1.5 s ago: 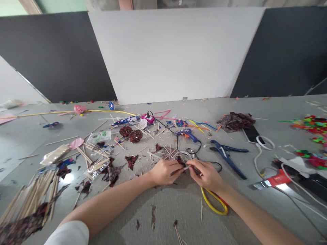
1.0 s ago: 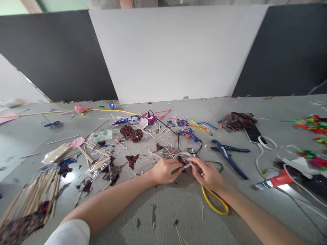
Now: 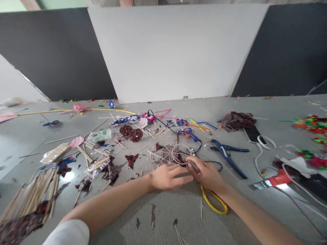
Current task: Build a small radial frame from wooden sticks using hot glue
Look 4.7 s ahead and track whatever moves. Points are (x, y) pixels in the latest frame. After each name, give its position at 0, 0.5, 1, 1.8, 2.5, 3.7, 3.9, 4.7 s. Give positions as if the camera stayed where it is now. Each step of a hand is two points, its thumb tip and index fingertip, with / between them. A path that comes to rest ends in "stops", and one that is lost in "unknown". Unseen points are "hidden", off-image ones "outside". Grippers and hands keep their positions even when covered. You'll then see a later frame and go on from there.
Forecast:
white plastic ring: (181, 154) (179, 157) (179, 157) (179, 157) (179, 157) (187, 152) (190, 153) (186, 158)
left hand: (181, 181)/(191, 178) (184, 185)/(198, 184) (185, 184)/(197, 181) (185, 183)/(198, 179) (174, 158)/(176, 156) (182, 167)/(186, 161) (182, 167)/(184, 165) (180, 166)/(181, 163)
right hand: (190, 165)/(186, 160) (191, 168)/(182, 160) (189, 169)/(181, 160) (190, 169)/(182, 160) (189, 164)/(185, 157) (191, 162)/(188, 159) (191, 162)/(190, 161) (187, 167)/(186, 167)

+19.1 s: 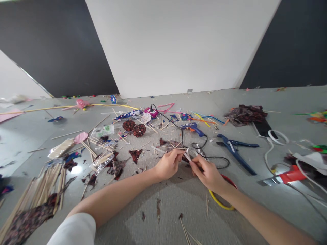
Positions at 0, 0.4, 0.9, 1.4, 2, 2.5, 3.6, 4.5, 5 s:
left hand: (180, 156)/(184, 154) (182, 156)/(185, 155) (181, 159)/(185, 158) (176, 161)/(182, 159) (175, 163)/(182, 163) (184, 157)/(185, 161) (188, 158)/(184, 161) (187, 157)/(186, 165) (187, 157)/(184, 168)

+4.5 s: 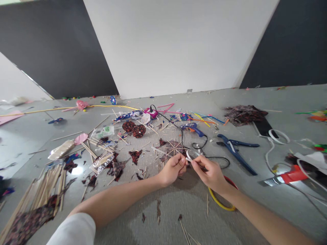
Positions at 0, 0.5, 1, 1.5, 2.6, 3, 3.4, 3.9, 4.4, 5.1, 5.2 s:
left hand: (186, 158)/(186, 165) (187, 158)/(184, 168) (188, 161)/(186, 166) (190, 161)/(185, 164) (189, 160)/(186, 162) (188, 159)/(186, 165) (188, 160)/(187, 169) (193, 164)/(186, 165) (190, 161)/(186, 168) stops

